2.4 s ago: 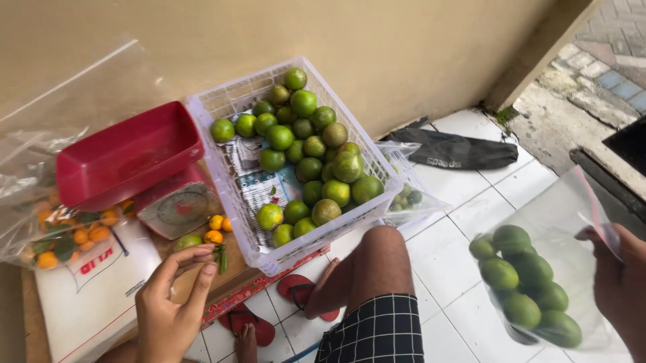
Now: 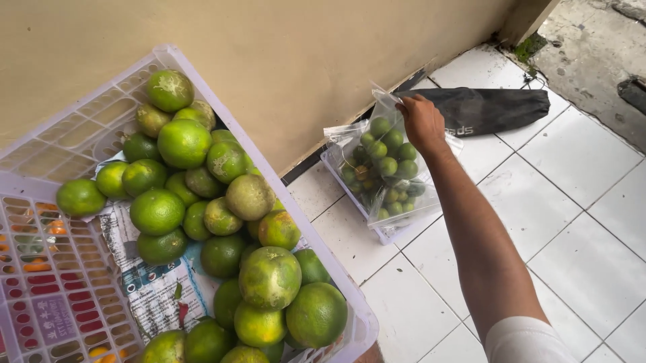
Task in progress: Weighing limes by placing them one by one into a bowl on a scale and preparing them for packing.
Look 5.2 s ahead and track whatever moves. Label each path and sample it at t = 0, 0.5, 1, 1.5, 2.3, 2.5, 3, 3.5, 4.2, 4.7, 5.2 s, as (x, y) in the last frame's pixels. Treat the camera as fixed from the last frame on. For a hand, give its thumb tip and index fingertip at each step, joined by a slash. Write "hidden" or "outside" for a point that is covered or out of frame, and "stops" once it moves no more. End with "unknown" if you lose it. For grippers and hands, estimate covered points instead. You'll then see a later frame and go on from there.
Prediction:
clear zip bag of limes: (389, 149) (381, 154) (371, 170) outside stops
right hand: (397, 106)/(399, 111) (388, 139)/(392, 131) (386, 151)/(395, 134) (376, 227)/(373, 209) outside/(191, 335) outside/(203, 334) (235, 355)/(224, 313) (230, 355)/(224, 309) (228, 356)/(228, 311) (231, 357)/(224, 317) outside

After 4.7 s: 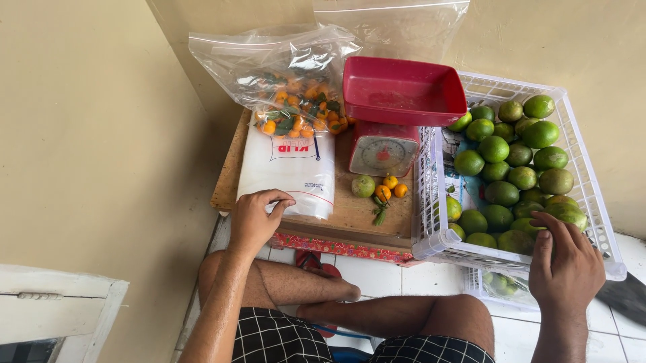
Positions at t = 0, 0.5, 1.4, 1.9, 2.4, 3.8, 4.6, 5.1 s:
empty clear zip bag: hidden (283, 212) (268, 244) (219, 265) (170, 286) (326, 232) (339, 235) (347, 224)
left hand: (288, 201)/(291, 202) (284, 206)/(289, 206) (228, 294)/(229, 296) unknown
right hand: (547, 231)/(533, 216) (318, 276)/(315, 242) (295, 212)/(285, 199) (273, 239)/(279, 208) (288, 260)/(299, 220) (369, 283)/(370, 272) (364, 281)/(370, 280) (373, 271)/(378, 271)

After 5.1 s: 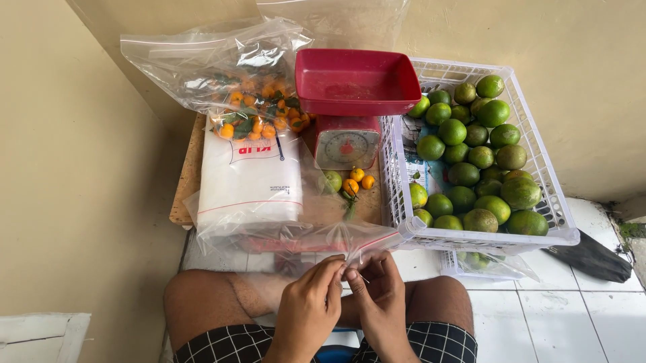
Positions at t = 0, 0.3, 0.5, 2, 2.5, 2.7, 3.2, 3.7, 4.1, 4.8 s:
empty clear zip bag: (318, 227) (323, 222) (319, 239) (334, 221) (377, 260) (377, 260) (358, 269) (296, 257) (306, 257) (323, 283)
left hand: (337, 272)/(343, 266) (326, 263)/(338, 258) (293, 232)/(301, 224) (381, 291)/(391, 263) unknown
right hand: (349, 271)/(354, 271) (357, 276)/(352, 290) (353, 294)/(357, 313) (350, 285)/(345, 247) (313, 271)/(400, 189) (322, 250)/(358, 194) (307, 233)/(355, 193) (303, 336)/(319, 302) (313, 338)/(329, 274) (365, 278)/(371, 255)

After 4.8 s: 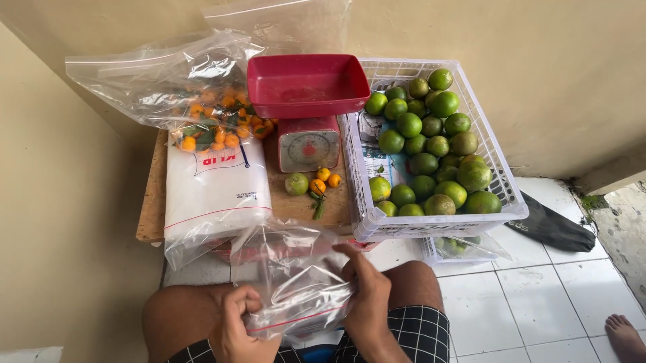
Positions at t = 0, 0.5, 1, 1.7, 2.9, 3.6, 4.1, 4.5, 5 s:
empty clear zip bag: (295, 280) (302, 280) (291, 275) (220, 221) (192, 188) (204, 191) (209, 188) stops
left hand: (263, 309)/(254, 296) (272, 285)/(251, 305) (254, 305)/(238, 290) (216, 258)/(236, 230) (182, 202)/(176, 177) (191, 214)/(213, 184) (195, 197)/(193, 187) (202, 194)/(194, 185) (361, 174)/(355, 169)
right hand: (335, 271)/(338, 248) (356, 250)/(367, 238) (352, 253)/(348, 230) (281, 234)/(258, 175) (259, 207)/(216, 174) (251, 202)/(214, 171) (235, 188)/(231, 186) (407, 165)/(399, 150) (428, 172)/(422, 163)

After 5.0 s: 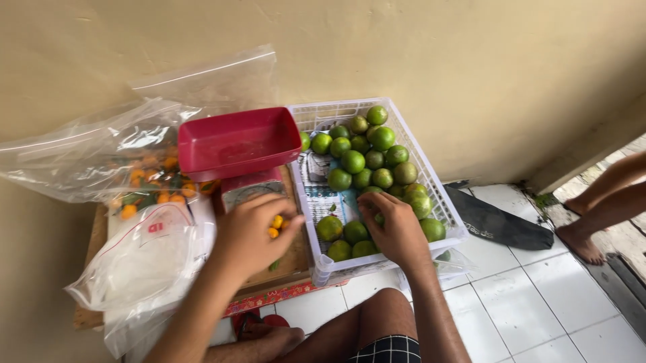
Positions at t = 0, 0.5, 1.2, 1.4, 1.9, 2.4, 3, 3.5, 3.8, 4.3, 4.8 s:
dark green lime: (339, 179) (339, 179) (339, 179) (338, 180) (320, 173) hidden hidden hidden hidden hidden hidden
bright green lime: (382, 138) (382, 138) (382, 138) (382, 138) (382, 138) (370, 137) (371, 131) (370, 140) (346, 179) (346, 188) (346, 188)
left hand: (295, 223)/(290, 219) (338, 193)/(343, 176) (316, 182)/(328, 154) (317, 181)/(329, 157) (317, 180)/(325, 154) (315, 186)/(325, 160) (316, 183)/(322, 152) (309, 181)/(306, 153) (307, 180)/(298, 148) (310, 185)/(303, 154) (311, 186)/(308, 160)
right hand: (362, 210)/(356, 202) (383, 169)/(382, 155) (362, 192)/(357, 173) (358, 190)/(352, 181) (333, 176)/(334, 153) (362, 149)/(374, 131) (359, 148)/(361, 120) (367, 152)/(370, 132) (343, 186)/(342, 166) (392, 189)/(391, 175) (395, 190)/(393, 180)

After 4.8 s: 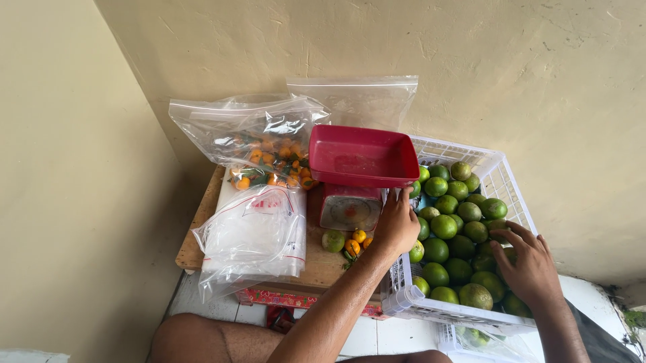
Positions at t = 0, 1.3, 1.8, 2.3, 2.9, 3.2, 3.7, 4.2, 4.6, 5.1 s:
green lime: (508, 256) (508, 256) (508, 256) (503, 257) (503, 256) (502, 256) (502, 255) (509, 255) (505, 254) (498, 233)
left hand: (408, 212)/(412, 188) (411, 211)/(416, 200) (412, 211)/(416, 200) (413, 211)/(416, 201) (413, 211)/(416, 203) (413, 210)/(416, 203) (414, 210)/(418, 201) (416, 209)/(421, 198) (408, 207)/(414, 192) (403, 201)/(394, 178)
right hand: (493, 245)/(491, 234) (490, 249)/(492, 237) (492, 249)/(493, 238) (485, 252)/(487, 240) (487, 250)/(488, 242) (486, 250)/(488, 243) (489, 250)/(488, 243) (491, 245)/(492, 239) (489, 248)/(490, 241) (472, 240)/(483, 207)

